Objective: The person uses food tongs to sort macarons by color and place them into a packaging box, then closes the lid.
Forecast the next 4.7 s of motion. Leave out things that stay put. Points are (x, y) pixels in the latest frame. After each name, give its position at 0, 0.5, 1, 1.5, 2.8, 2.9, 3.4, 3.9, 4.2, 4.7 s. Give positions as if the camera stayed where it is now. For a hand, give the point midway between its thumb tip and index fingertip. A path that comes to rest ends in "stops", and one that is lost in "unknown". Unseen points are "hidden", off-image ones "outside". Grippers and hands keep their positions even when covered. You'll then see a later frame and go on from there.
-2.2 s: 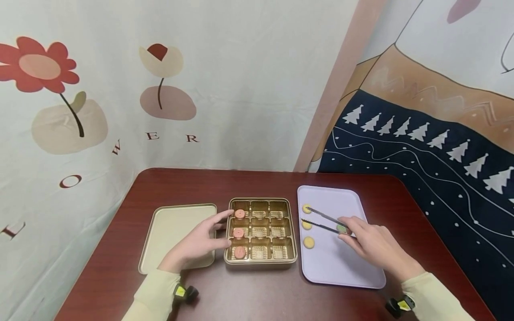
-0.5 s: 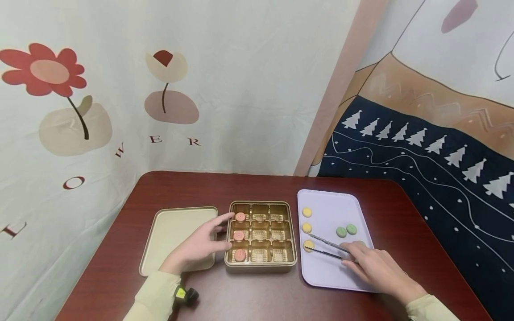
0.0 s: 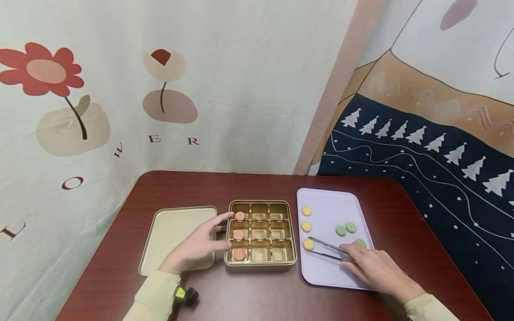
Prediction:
metal food tongs: (332, 251) (330, 252) (330, 253) (332, 249) (330, 232) (327, 232) (308, 234) (286, 241) (285, 244) (287, 245)
yellow macaron: (308, 244) (307, 244) (308, 244) (310, 240) (305, 223) (302, 222) (283, 226) (262, 236) (261, 241) (264, 242)
right hand: (334, 258) (331, 259) (331, 259) (334, 256) (331, 238) (328, 238) (308, 238) (287, 243) (287, 247) (289, 248)

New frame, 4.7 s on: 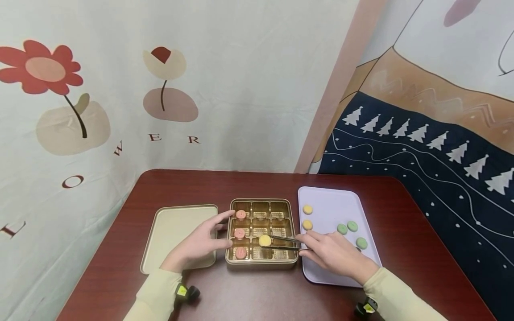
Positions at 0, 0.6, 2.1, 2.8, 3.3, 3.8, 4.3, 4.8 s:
metal food tongs: (288, 243) (288, 243) (321, 233) (328, 232) stops
yellow macaron: (265, 241) (260, 254) stops
right hand: (290, 247) (292, 247) (322, 240) (331, 238) stops

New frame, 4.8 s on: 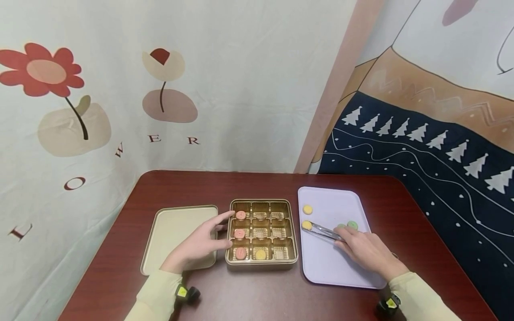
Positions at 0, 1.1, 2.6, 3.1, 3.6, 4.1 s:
metal food tongs: (327, 233) (329, 222) (285, 227) (283, 227) (283, 228) (291, 225)
yellow macaron: (306, 225) (307, 212) (263, 223) (261, 234) stops
right hand: (329, 240) (329, 230) (286, 231) (286, 232) (286, 232) (294, 229)

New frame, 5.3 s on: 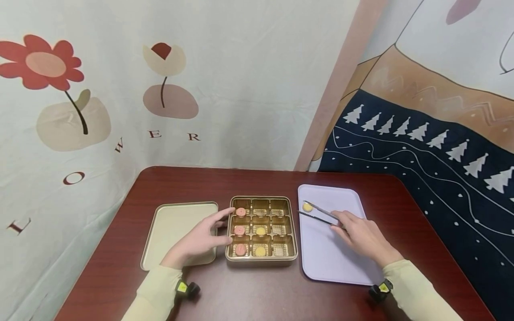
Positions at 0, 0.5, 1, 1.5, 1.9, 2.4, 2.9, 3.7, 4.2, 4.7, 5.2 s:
metal food tongs: (323, 216) (327, 214) (326, 214) (324, 214) (324, 215) (326, 213) (324, 205) (302, 209) (282, 210) stops
yellow macaron: (308, 207) (308, 207) (308, 206) (307, 206) (306, 207) (308, 204) (305, 194) (281, 200) (263, 205) (260, 212) (260, 212)
right hand: (325, 223) (329, 221) (328, 221) (325, 221) (326, 222) (327, 220) (325, 213) (303, 215) (285, 215) stops

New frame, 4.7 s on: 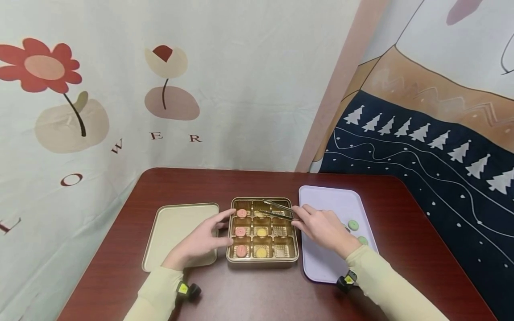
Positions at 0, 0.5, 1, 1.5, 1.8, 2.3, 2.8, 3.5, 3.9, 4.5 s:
metal food tongs: (282, 211) (282, 211) (291, 214) (314, 215) (327, 220) (351, 233) (362, 237) (360, 238) (358, 238) (356, 237)
right hand: (285, 216) (286, 217) (295, 220) (318, 224) (330, 229) (352, 241) (366, 247) (363, 247) (361, 247) (360, 245)

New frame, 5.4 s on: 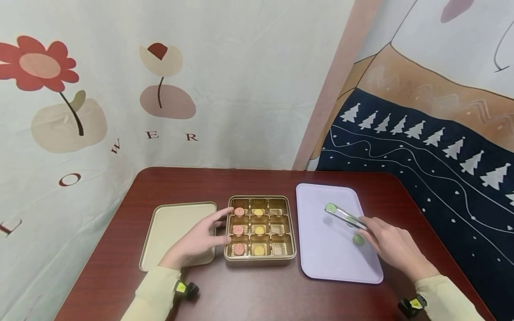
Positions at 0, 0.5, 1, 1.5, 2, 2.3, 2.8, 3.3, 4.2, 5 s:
metal food tongs: (350, 219) (338, 219) (319, 228) (306, 243) (305, 247) (305, 246) (306, 249) (322, 238) (356, 226) (369, 230)
green macaron: (331, 208) (318, 208) (298, 217) (283, 238) (282, 243) (280, 250) stops
right hand: (353, 228) (340, 227) (322, 234) (309, 248) (309, 252) (310, 252) (310, 254) (325, 245) (360, 236) (373, 239)

